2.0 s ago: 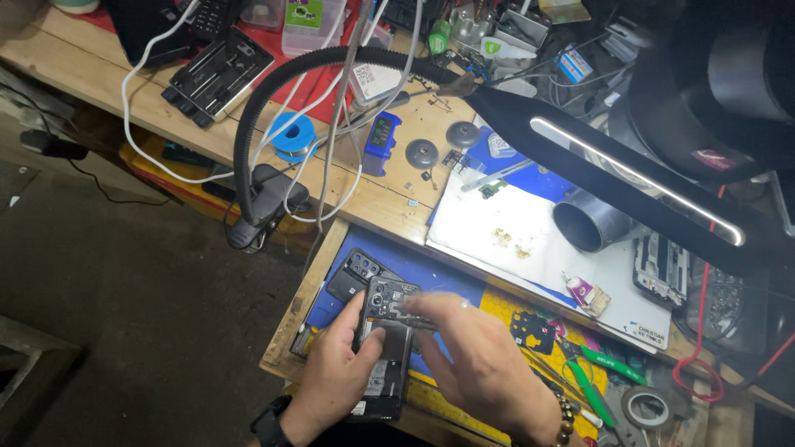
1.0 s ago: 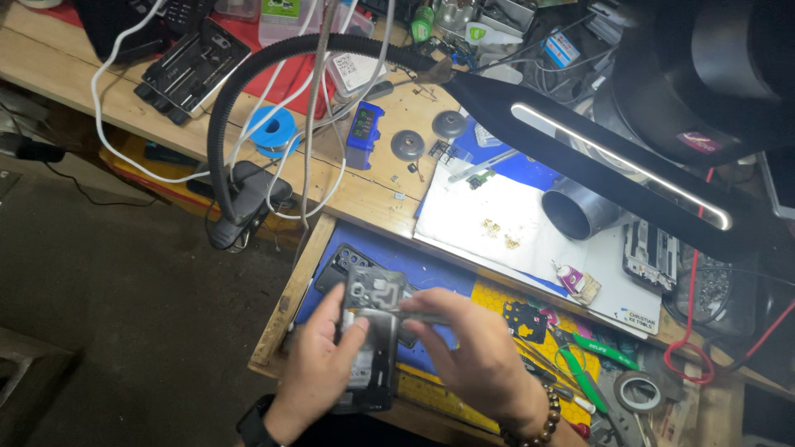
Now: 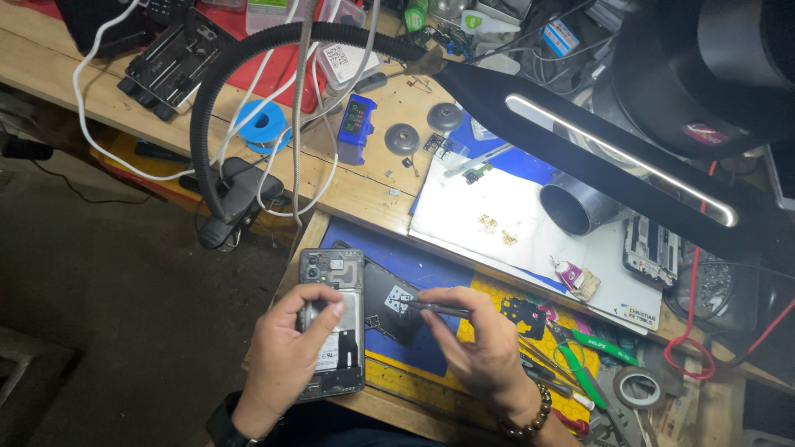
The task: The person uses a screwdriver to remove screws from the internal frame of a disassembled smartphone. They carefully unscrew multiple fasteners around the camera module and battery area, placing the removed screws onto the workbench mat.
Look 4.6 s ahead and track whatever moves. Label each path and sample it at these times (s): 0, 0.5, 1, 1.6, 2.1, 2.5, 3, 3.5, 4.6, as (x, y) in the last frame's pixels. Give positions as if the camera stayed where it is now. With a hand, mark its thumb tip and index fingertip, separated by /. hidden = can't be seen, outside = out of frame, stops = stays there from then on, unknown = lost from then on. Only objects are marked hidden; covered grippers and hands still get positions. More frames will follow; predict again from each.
opened smartphone with exposed battery: (330, 324) (378, 336) (380, 339) (382, 341) (382, 345) (378, 347) (370, 360) stops
silver precision screwdriver with red cap: (447, 309) (463, 309) (463, 311) (459, 313) (416, 326) (408, 326) hidden hidden (385, 340)
left hand: (341, 309)/(343, 295) (394, 327)/(394, 315) (392, 328)/(394, 324) (402, 342)/(401, 309) (375, 326)/(365, 278) (374, 326)/(365, 279) (377, 336)/(373, 290) (372, 337)/(373, 294) (370, 338)/(372, 292)
right hand: (427, 313)/(439, 293) (458, 317)/(478, 294) (455, 321)/(473, 294) (452, 324)/(471, 298) (408, 339)/(437, 329) (397, 337)/(424, 329) (387, 360)/(377, 336) (371, 349)/(376, 325) (380, 349)/(379, 328)

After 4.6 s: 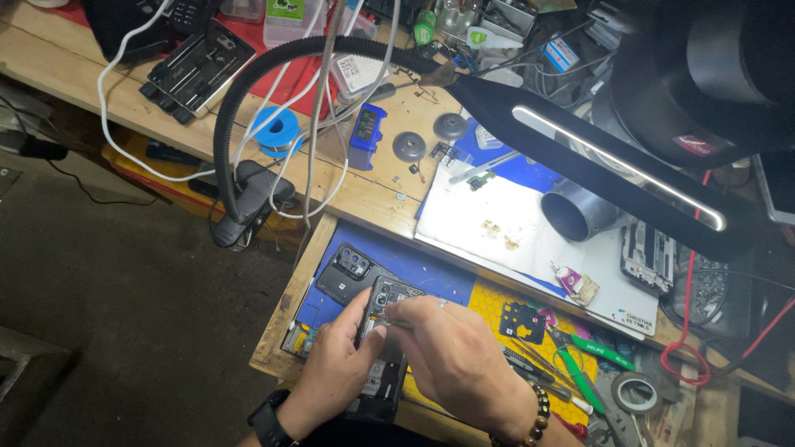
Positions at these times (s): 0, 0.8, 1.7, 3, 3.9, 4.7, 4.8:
opened smartphone with exposed battery: (384, 353) (333, 305) (328, 304) (405, 336) (411, 338) stops
silver precision screwdriver with red cap: (400, 324) (452, 322) (414, 330) (483, 319) (487, 317) (502, 309) (502, 307)
left hand: (383, 327)/(384, 286) (329, 277)/(346, 248) (324, 280)/(303, 222) (417, 325)/(419, 318) (430, 337)/(423, 285) (418, 324)/(403, 271) (418, 325)/(405, 272)
right hand: (395, 334)/(395, 312) (433, 329)/(446, 306) (399, 339)/(414, 320) (471, 328)/(495, 302) (474, 326)/(497, 304) (484, 312)/(517, 306) (486, 313)/(516, 307)

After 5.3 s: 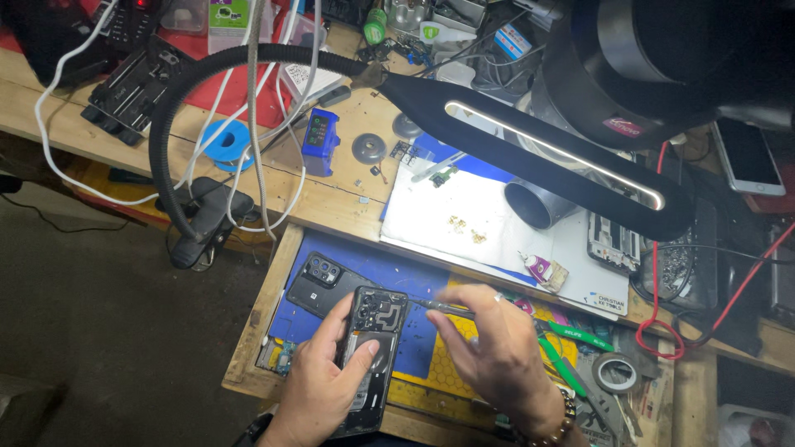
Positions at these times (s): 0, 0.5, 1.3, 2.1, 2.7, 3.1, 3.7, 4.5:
opened smartphone with exposed battery: (368, 360) (372, 363) (374, 359) (312, 312) (303, 306) (306, 308) (365, 344) (377, 343)
silver precision screwdriver with red cap: (452, 309) (458, 310) (462, 305) (454, 325) (397, 337) (396, 332) (455, 315) (460, 324)
left hand: (373, 343)/(360, 290) (379, 348)/(370, 299) (382, 345)/(371, 293) (309, 289)/(312, 255) (299, 284)/(308, 239) (298, 291)/(279, 231) (374, 331)/(387, 317) (389, 330)/(395, 332)
right hand: (433, 320)/(452, 297) (432, 313)/(457, 291) (438, 309)/(456, 280) (436, 331)/(454, 307) (387, 345)/(398, 324) (385, 340)/(398, 321) (449, 324)/(470, 296) (451, 335)/(472, 310)

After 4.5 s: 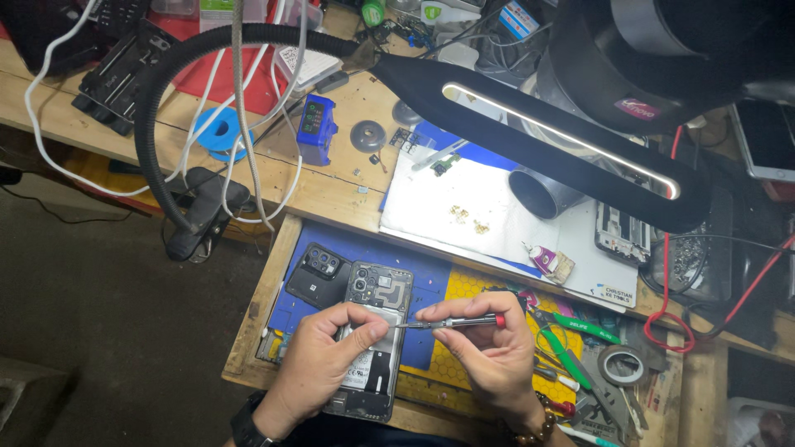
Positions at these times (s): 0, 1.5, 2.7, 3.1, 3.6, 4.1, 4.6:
opened smartphone with exposed battery: (369, 341) (385, 357) (385, 370) (388, 372) (379, 367) (296, 322) (329, 327)
silver precision screwdriver with red cap: (455, 323) (458, 317) (446, 320) (450, 320) (454, 318) (418, 281) (437, 293)
left hand: (381, 328)/(388, 329) (390, 356)/(407, 348) (394, 375)/(412, 370) (392, 377)/(409, 377) (384, 367)/(399, 363) (301, 307)/(309, 294) (345, 314)/(352, 303)
right hand: (445, 333)/(467, 308) (435, 322)/(472, 308) (420, 330)/(436, 303) (422, 328)/(438, 301) (431, 322)/(449, 298) (405, 285)/(415, 267) (426, 301)/(444, 277)

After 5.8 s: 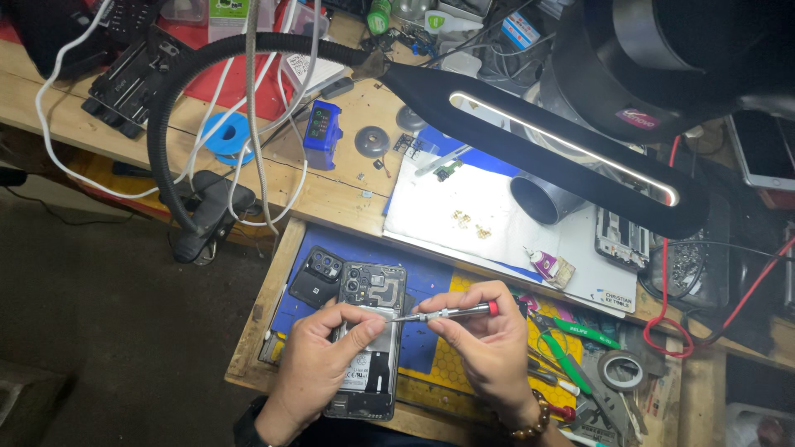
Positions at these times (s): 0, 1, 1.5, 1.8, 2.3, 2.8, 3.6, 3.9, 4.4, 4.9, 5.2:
left hand: (378, 325)/(383, 327) (384, 346)/(396, 342) (381, 337)/(387, 325) (380, 332)/(386, 324) (380, 330)/(384, 328) (379, 327)/(385, 329) (383, 342)/(391, 336) (382, 344)/(393, 337) (382, 343)/(391, 339) (381, 343)/(392, 339) (384, 344)/(391, 320)
right hand: (440, 324)/(463, 302) (447, 311)/(475, 299) (450, 313)/(475, 294) (442, 321)/(465, 299) (445, 323)/(466, 301) (443, 331)/(469, 314) (432, 325)/(468, 319) (430, 324)/(466, 315) (426, 321)/(459, 314) stops

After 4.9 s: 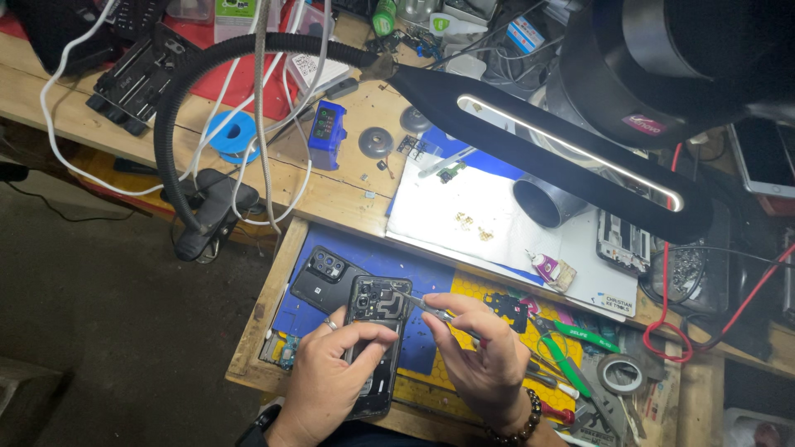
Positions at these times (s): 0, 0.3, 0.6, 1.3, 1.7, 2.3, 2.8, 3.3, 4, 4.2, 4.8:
opened smartphone with exposed battery: (371, 349) (372, 349) (368, 362) (367, 371) (366, 377) (363, 378) (364, 374) (372, 391) (372, 386) (373, 387) (321, 337)
silver precision screwdriver with red cap: (450, 320) (450, 320) (441, 329) (434, 341) (441, 341) (436, 342) (428, 341) (445, 345) (438, 339) (438, 340) (460, 350)
left hand: (384, 344)/(395, 340) (387, 345)/(395, 320) (381, 322)/(362, 279) (381, 318)/(370, 302) (381, 322)/(371, 308) (376, 324)/(372, 310) (378, 322)/(373, 308) (388, 353)/(379, 315) (389, 355)/(381, 313) (389, 358)/(380, 314) (333, 322)/(329, 294)
right hand: (427, 321)/(460, 314) (426, 321)/(459, 314) (421, 332)/(456, 329) (415, 347)/(452, 343) (423, 346)/(463, 338) (417, 347)/(453, 339) (408, 344)/(440, 340) (417, 350)/(435, 329) (415, 345)/(429, 318) (413, 345)/(430, 318) (438, 351)/(461, 330)

